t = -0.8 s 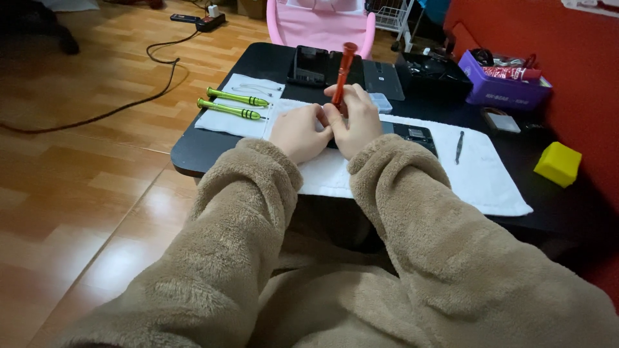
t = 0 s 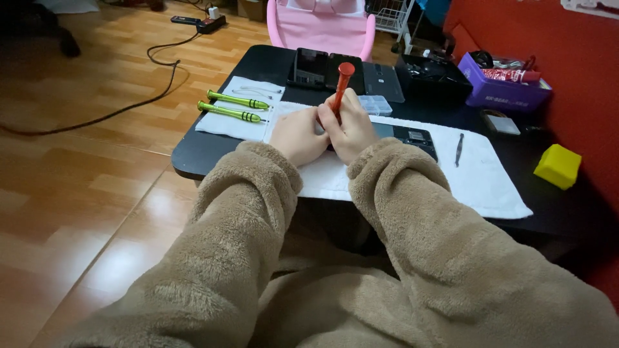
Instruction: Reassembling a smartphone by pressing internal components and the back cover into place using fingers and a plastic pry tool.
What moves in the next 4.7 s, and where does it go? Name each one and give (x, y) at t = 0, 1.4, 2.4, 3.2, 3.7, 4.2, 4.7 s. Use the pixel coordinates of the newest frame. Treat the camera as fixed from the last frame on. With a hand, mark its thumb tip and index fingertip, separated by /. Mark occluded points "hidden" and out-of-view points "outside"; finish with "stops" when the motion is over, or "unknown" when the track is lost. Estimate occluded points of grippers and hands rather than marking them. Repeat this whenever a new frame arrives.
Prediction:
red precision screwdriver: (339, 93) (347, 90) (358, 105) (352, 90) (355, 99) (350, 89) (401, 93)
right hand: (324, 105)/(324, 112) (341, 99)/(336, 90) (338, 94)/(344, 100) (349, 95)/(341, 91) (333, 98)/(340, 105) (337, 99)/(340, 85) (391, 95)/(396, 87)

